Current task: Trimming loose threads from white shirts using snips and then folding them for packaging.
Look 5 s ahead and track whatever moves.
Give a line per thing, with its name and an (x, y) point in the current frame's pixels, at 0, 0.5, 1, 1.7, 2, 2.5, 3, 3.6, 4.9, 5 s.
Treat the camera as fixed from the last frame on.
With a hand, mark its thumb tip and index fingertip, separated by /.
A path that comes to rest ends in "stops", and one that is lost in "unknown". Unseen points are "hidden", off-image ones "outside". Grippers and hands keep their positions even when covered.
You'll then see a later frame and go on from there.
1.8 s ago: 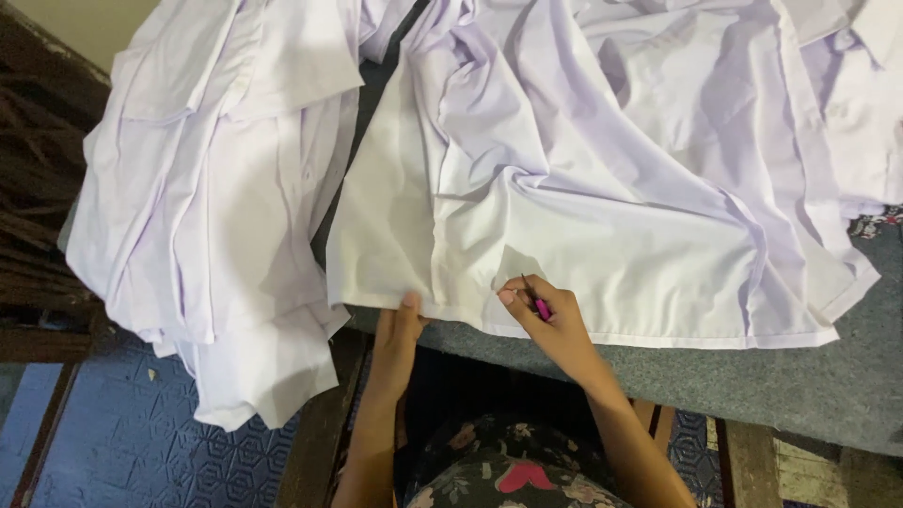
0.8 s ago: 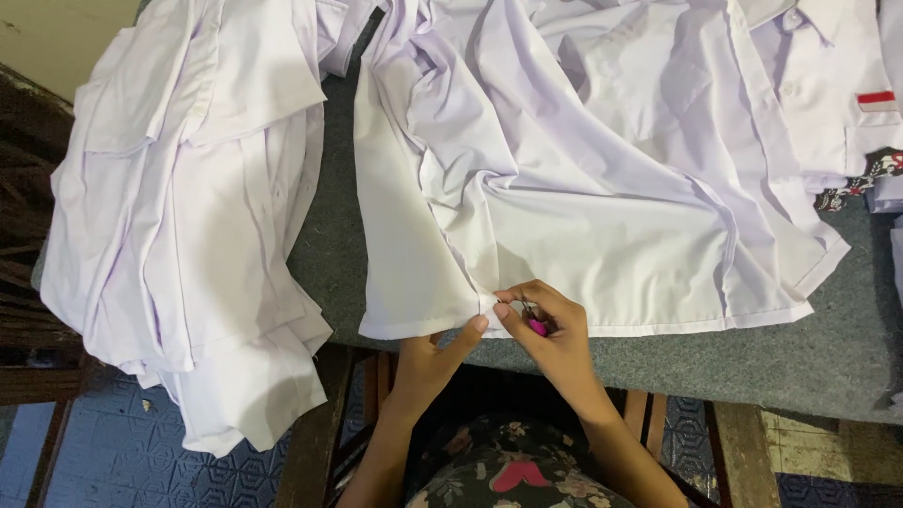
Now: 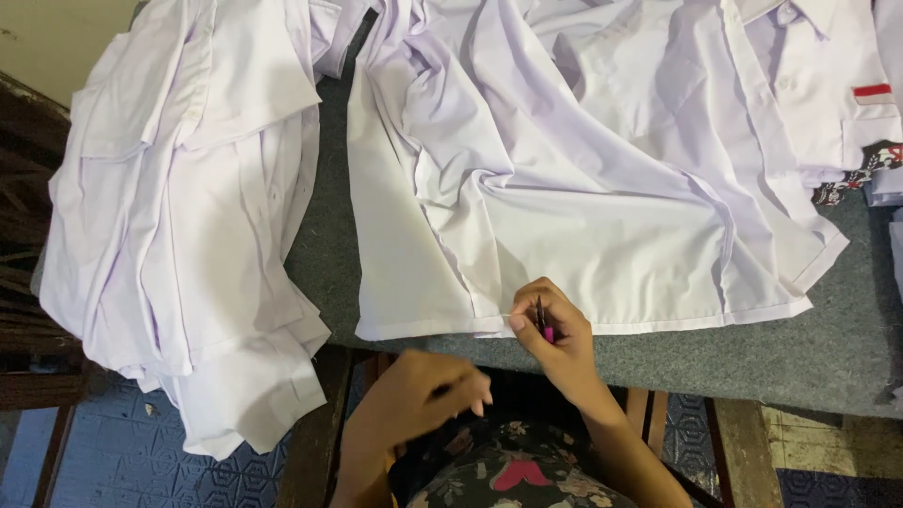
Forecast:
black and pink thread snips: (545, 325) (541, 310) (527, 299) (507, 302) (501, 299) (492, 304) (493, 305) (493, 304) (611, 298) (596, 303)
left hand: (485, 377)/(487, 402) (498, 315)/(493, 309) (469, 305)/(465, 309) (456, 301)/(450, 302) (458, 298)/(454, 299) (458, 298)/(452, 301) (457, 299)/(450, 304) (456, 297)/(452, 300) (398, 357)/(392, 354) (396, 346)/(390, 340)
right hand: (514, 316)/(511, 319) (505, 302)/(504, 309) (508, 305)/(509, 281) (490, 316)/(483, 296) (485, 309)/(479, 294) (478, 315)/(473, 300) (479, 315)/(474, 303) (483, 308)/(475, 300) (583, 302)/(592, 304) (564, 306)/(574, 311)

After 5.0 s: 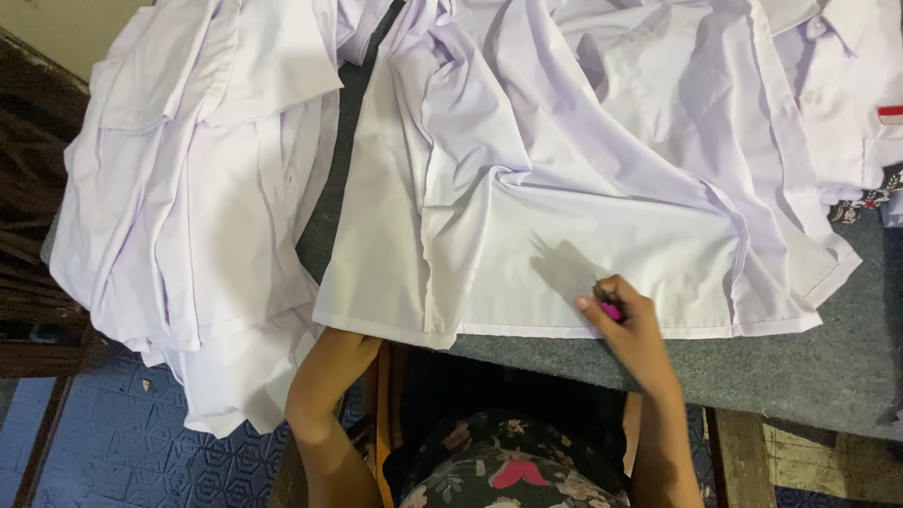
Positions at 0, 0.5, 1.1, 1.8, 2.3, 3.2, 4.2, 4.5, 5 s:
white shirt with flag patch and pocket badge: (578, 181) (579, 178) (586, 187) (584, 214) (582, 212) (545, 218) (539, 215) (554, 214) (598, 214)
black and pink thread snips: (607, 303) (466, 333) (516, 384) (566, 193) (578, 181) (473, 139) (488, 164) (478, 177) (591, 190)
left hand: (404, 335)/(398, 328) (376, 298)/(369, 277) (314, 268)/(330, 235) (381, 276)/(370, 255) (390, 282)/(374, 263) (312, 347)/(318, 297) (304, 363)/(279, 287) (423, 367)/(438, 302) (526, 364)/(560, 352)
right hand: (574, 305)/(584, 310) (436, 346)/(454, 324) (489, 386)/(493, 383) (534, 194)/(542, 183) (548, 173)/(551, 172) (454, 142)/(458, 144) (469, 177)/(477, 181) (441, 183)/(480, 197) (544, 201)/(586, 209)

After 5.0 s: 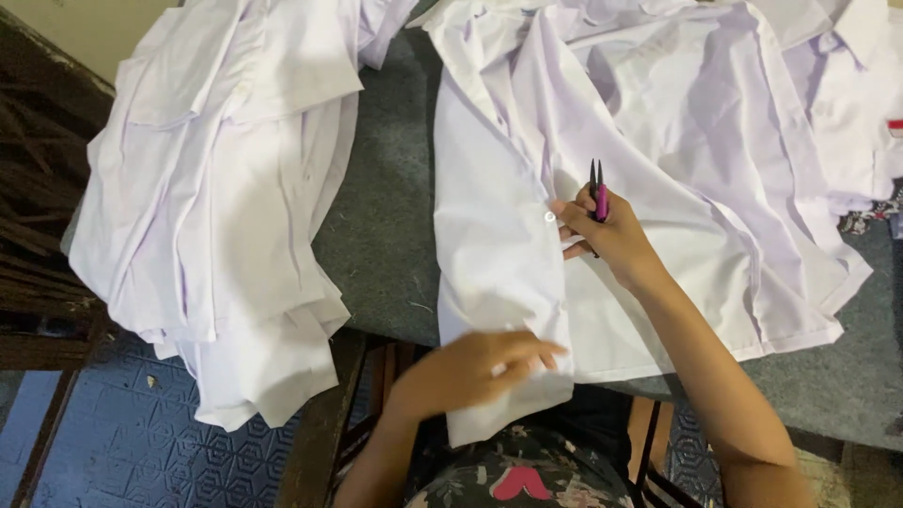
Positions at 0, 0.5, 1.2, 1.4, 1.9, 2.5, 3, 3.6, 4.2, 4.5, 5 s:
white shirt with flag patch and pocket badge: (607, 219) (597, 218) (621, 221) (624, 224) (622, 224) (624, 225) (611, 226) (608, 225) (609, 226) (589, 225) (570, 231)
black and pink thread snips: (600, 196) (601, 258) (661, 346) (677, 360) (671, 364) (690, 367) (784, 346) (875, 269) (652, 371) (609, 404) (595, 441)
left hand: (534, 365)/(566, 354) (485, 189)/(505, 169) (557, 112)/(586, 79) (588, 112)/(623, 81) (583, 132)/(607, 92) (592, 143)/(598, 98) (561, 101)/(563, 68) (638, 157)/(652, 156) (665, 135)/(659, 128) (647, 128)/(630, 119) (588, 75)/(600, 88)
right hand: (553, 205)/(595, 214) (561, 276)/(591, 274) (616, 359)/(655, 368) (632, 374)/(670, 377) (626, 387)/(622, 381) (641, 386)/(659, 394) (746, 336)/(752, 357) (826, 263)/(875, 270) (663, 346)/(646, 350) (613, 374)/(605, 373) (598, 409)/(573, 405)

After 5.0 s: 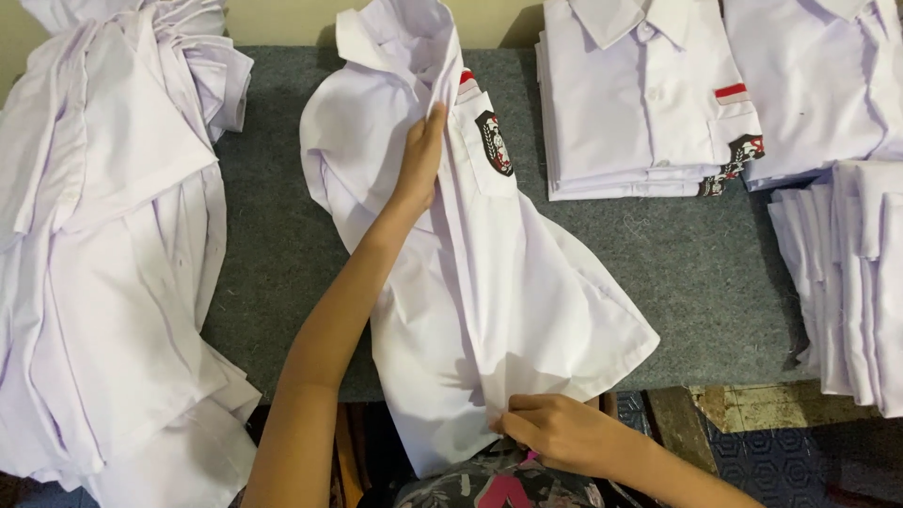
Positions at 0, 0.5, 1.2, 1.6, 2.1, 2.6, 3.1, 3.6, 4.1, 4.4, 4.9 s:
black and pink thread snips: (525, 454) (492, 457) (606, 303) (634, 306) (599, 315) (669, 259) (417, 316) (459, 376) (495, 326) (609, 257) (652, 240)
left hand: (438, 102)/(460, 108) (337, 68)/(354, 70) (300, 76)/(305, 108) (294, 85)/(307, 102) (290, 88)/(300, 110) (288, 86)/(302, 106) (291, 83)/(291, 114) (290, 86)/(304, 106) (286, 85)/(305, 100) (296, 86)/(267, 60) (571, 280)/(570, 264)
right hand: (525, 420)/(498, 425) (495, 447)/(462, 448) (567, 306)/(586, 276) (602, 296)/(634, 307) (581, 319)/(604, 318) (643, 247)/(656, 216) (449, 293)/(391, 277) (437, 378)/(429, 398) (487, 333)/(462, 321) (585, 272)/(610, 244) (646, 249)/(660, 221)

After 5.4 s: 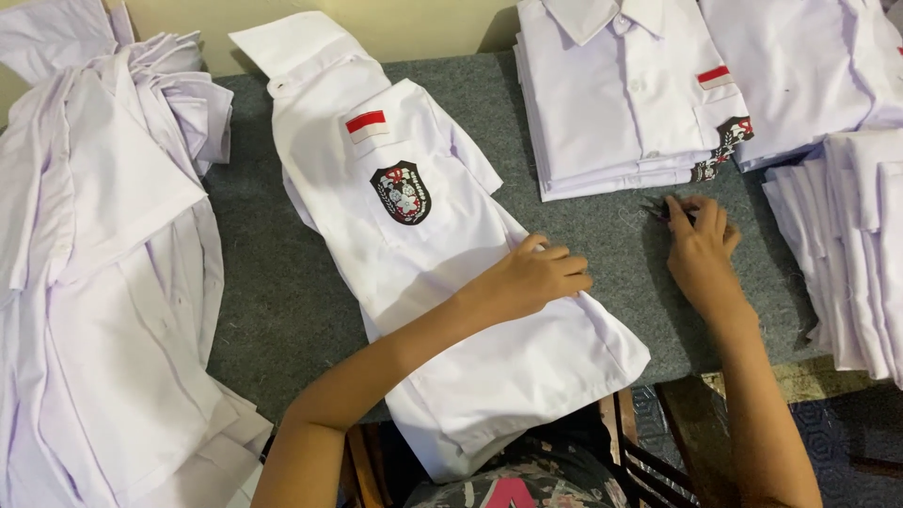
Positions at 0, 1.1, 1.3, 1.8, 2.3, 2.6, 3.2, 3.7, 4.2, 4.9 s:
white shirt with flag patch and pocket badge: (444, 265) (471, 297) (471, 290) (467, 300) (445, 273) (463, 252) (448, 198) (454, 211) (458, 224) (457, 230)
black and pink thread snips: (669, 214) (681, 233) (681, 233) (681, 233) (681, 233) (681, 233) (681, 233) (681, 233) hidden hidden
left hand: (561, 275)/(573, 289) (418, 154)/(393, 116) (400, 139)/(382, 134) (407, 113)/(402, 102) (290, 80)/(287, 57) (213, 127)/(209, 119) (173, 231)/(170, 205) (254, 299)/(245, 275) (290, 388)/(287, 361) (266, 433)/(280, 417)
right hand: (695, 240)/(671, 199) (507, 191)/(498, 181) (509, 180)/(510, 167) (422, 247)/(417, 193) (549, 355)/(576, 300) (656, 234)/(653, 225) (590, 30)/(579, 15) (517, 182)/(527, 119) (592, 119)/(581, 104) (577, 29)/(571, 2)

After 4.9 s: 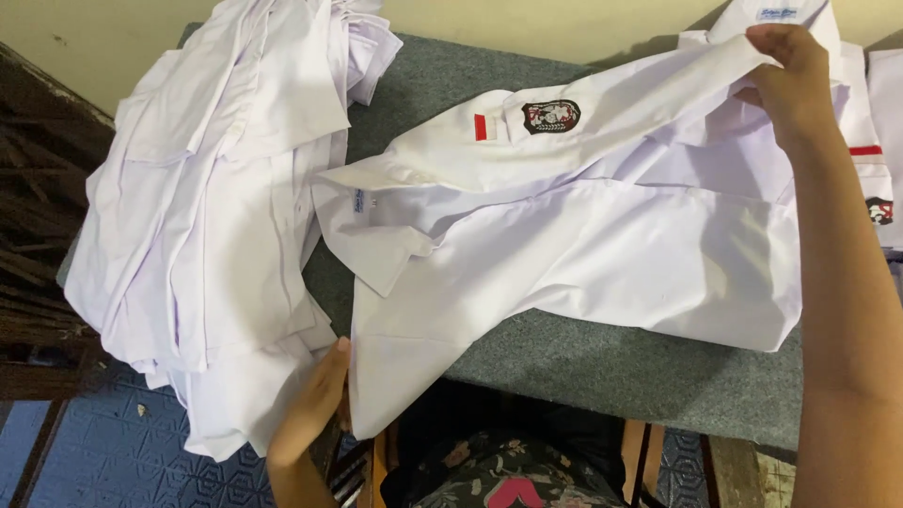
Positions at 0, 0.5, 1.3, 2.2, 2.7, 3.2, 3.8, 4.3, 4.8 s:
white shirt with flag patch and pocket badge: (564, 219) (563, 220) (567, 224) (577, 227) (578, 238) (576, 244) stops
left hand: (343, 341)/(347, 337) (393, 364)/(375, 315) (382, 306)/(377, 296) (373, 230)/(363, 196) (374, 258)/(353, 228) (378, 335)/(365, 357) (402, 390)/(404, 368) (405, 374)/(423, 361) (364, 345)/(375, 331)
right hand: (741, 65)/(743, 39) (686, 136)/(716, 66) (805, 277)/(827, 270) (811, 344)/(798, 333) (828, 340)/(830, 361) (816, 345)/(821, 367) (819, 344)/(852, 334) (521, 416)/(519, 381) (485, 425)/(462, 419)

